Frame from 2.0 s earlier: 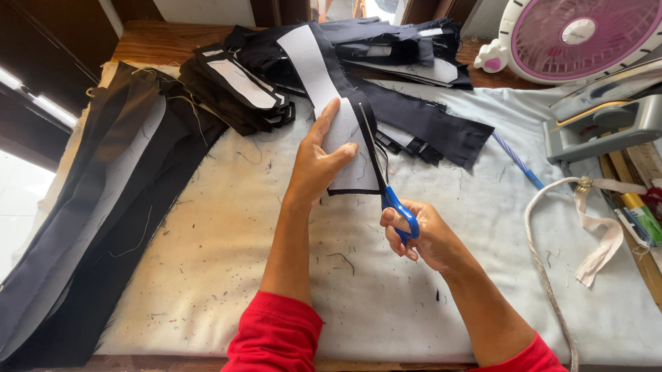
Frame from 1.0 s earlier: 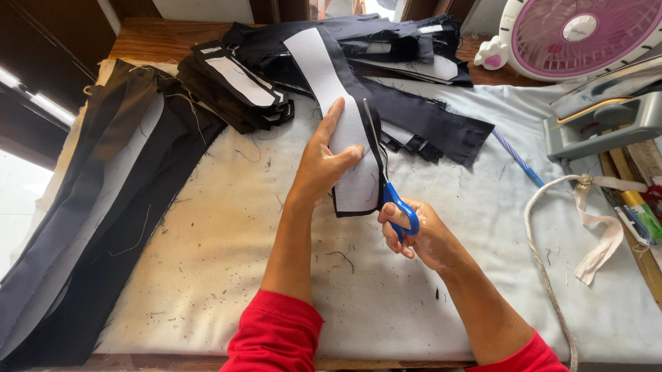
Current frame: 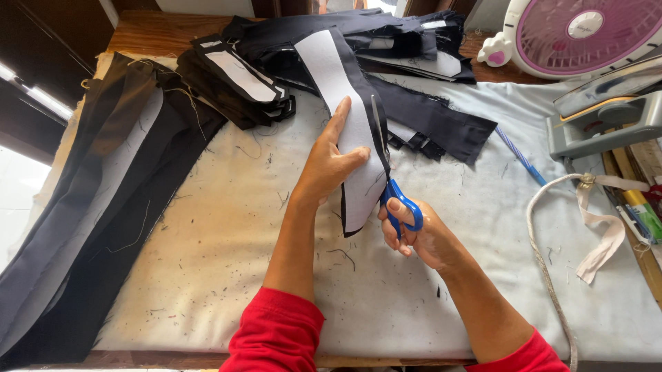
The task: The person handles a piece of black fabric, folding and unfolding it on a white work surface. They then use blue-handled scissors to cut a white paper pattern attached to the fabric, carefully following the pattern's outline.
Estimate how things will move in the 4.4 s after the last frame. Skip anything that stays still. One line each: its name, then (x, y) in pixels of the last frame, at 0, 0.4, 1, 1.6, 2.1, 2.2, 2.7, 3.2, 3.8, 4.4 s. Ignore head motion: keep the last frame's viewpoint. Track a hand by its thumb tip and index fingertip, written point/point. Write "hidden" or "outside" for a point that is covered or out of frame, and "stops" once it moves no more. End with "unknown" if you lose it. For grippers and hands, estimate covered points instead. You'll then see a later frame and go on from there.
long black fabric strip with white pattern: (352, 122) (352, 122) (357, 134) (357, 135) (357, 136) (358, 143) (364, 150) (364, 150) (362, 150) (372, 178)
left hand: (364, 149)/(347, 97) (361, 147)/(343, 95) (366, 152)/(350, 96) (366, 152)/(347, 99) (365, 149)/(345, 101) (356, 131)/(343, 102) (364, 153)/(348, 100) (367, 152)/(345, 99) (365, 151)/(343, 99) (358, 156)/(348, 96)
right hand: (390, 196)/(381, 219) (384, 200)/(380, 220) (391, 195)/(379, 219) (389, 197)/(381, 218) (382, 202)/(382, 222) (380, 203)/(383, 223) (389, 197)/(379, 223) (389, 194)/(381, 224) (385, 199)/(380, 220) (394, 210)/(382, 227)

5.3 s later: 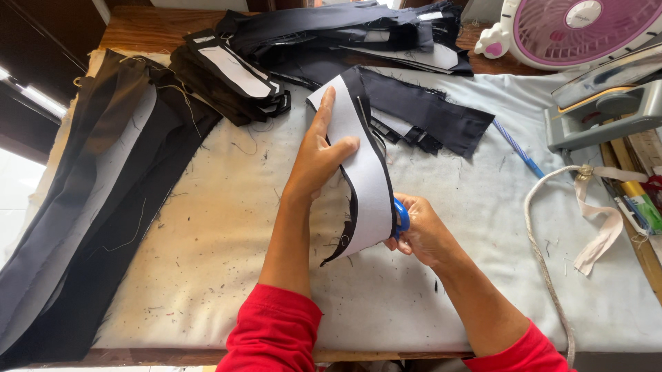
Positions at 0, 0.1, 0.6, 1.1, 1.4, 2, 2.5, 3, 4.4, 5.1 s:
blue-handled scissors: (387, 178) (387, 178) (388, 173) (387, 173) (386, 174) (387, 172) (387, 174) (386, 156) (392, 159) (402, 163)
long black fabric strip with white pattern: (368, 181) (367, 182) (376, 199) (373, 198) (373, 212) (379, 217) (378, 220) (400, 226) (399, 237) (403, 238)
left hand: (353, 141)/(331, 87) (345, 121)/(335, 92) (358, 144)/(338, 88) (357, 142)/(336, 88) (354, 142)/(347, 90) (356, 151)/(337, 91) (355, 148)/(334, 89) (354, 144)/(340, 88) (364, 152)/(356, 95) (371, 159)/(372, 99)
right hand: (378, 212)/(382, 221) (377, 212)/(381, 221) (388, 207)/(387, 214) (378, 212)/(384, 220) (381, 208)/(378, 213) (386, 205)/(378, 210) (381, 211)/(381, 216) (380, 214)/(378, 214) (387, 206)/(389, 212) (390, 200)/(391, 207)

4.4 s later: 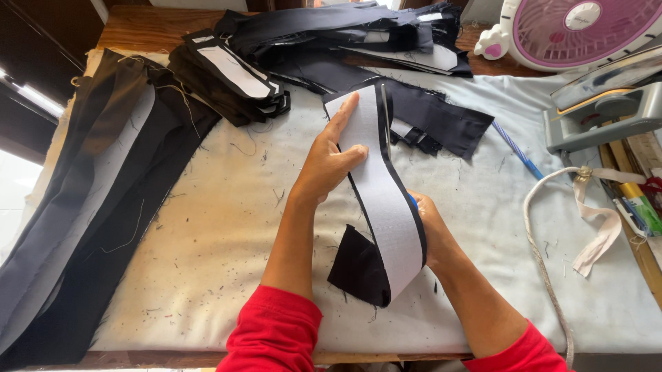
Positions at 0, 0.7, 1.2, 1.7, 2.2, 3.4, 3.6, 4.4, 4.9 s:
blue-handled scissors: (392, 160) (402, 164) (400, 165) (401, 161) (452, 143) (508, 139) (520, 145) (482, 147) (443, 147)
long black fabric strip with white pattern: (399, 238) (404, 239) (402, 240) (400, 242) (392, 264) (442, 261) (439, 258) (360, 175) (349, 174)
left hand: (365, 153)/(356, 95) (371, 160)/(372, 100) (371, 158)/(370, 99) (369, 162)/(371, 103) (376, 166)/(379, 109) outside (435, 332)/(443, 273) (421, 263)/(414, 235) (391, 127)/(409, 144)
right hand: (386, 207)/(389, 213) (390, 201)/(391, 207) (394, 202)/(393, 209) (397, 195)/(394, 204) (437, 161)/(414, 171) (468, 166)/(459, 162) (475, 165)/(461, 158) (438, 164)/(444, 164) (414, 173)/(414, 173)

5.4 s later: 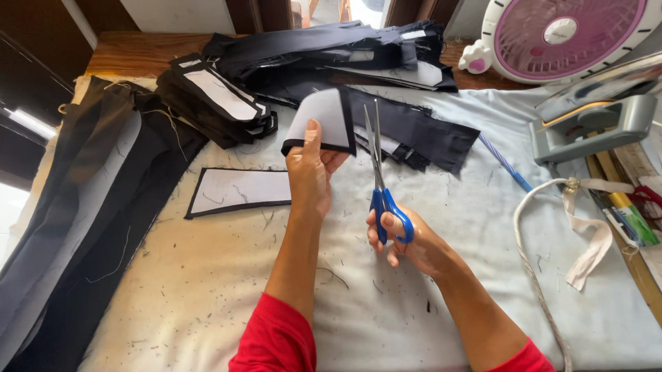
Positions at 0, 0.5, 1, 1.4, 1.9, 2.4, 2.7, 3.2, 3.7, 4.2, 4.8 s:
blue-handled scissors: (381, 184) (365, 197) (359, 202) (366, 195) (370, 191) (372, 189) (378, 184) (377, 186) (373, 187) (380, 184) (385, 182)
long black fabric strip with white pattern: (288, 182) (284, 183) (273, 183) (282, 183) (287, 183) (294, 182) (295, 182) (298, 182) (294, 184) (299, 183) (304, 184)
left hand: (314, 123)/(329, 127) (317, 124)/(322, 125) (292, 128)/(305, 133) (318, 130)/(327, 142) (337, 130)/(341, 140) (351, 141)/(347, 144) (355, 143)/(351, 147) (363, 146)/(360, 153) (357, 143)/(354, 146) (367, 152)/(367, 158) (373, 156)/(370, 164)
right hand: (381, 212)/(370, 222) (369, 230)/(360, 236) (365, 236)/(365, 244) (369, 227)/(368, 238) (371, 218)/(373, 234) (373, 214)/(369, 229) (382, 213)/(370, 228) (379, 211)/(369, 227) (370, 215)/(371, 232) (376, 212)/(374, 227) (381, 209)/(378, 223)

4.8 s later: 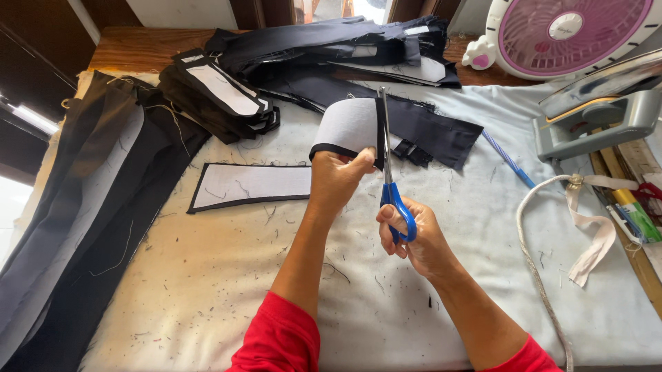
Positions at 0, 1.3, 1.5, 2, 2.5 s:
blue-handled scissors: (388, 178) (455, 150) (426, 167) (437, 154) (381, 179)
long black fabric strip with white pattern: (306, 179) (335, 179) (336, 189) (329, 191) (296, 184)
left hand: (376, 151)/(373, 159) (403, 186)/(390, 214) (263, 140)/(292, 155) (401, 233)/(389, 216) (352, 128)/(343, 142)
right hand: (383, 205)/(380, 219) (419, 179)/(426, 179) (424, 225)/(420, 206) (415, 203)/(417, 193) (383, 208)/(371, 218)

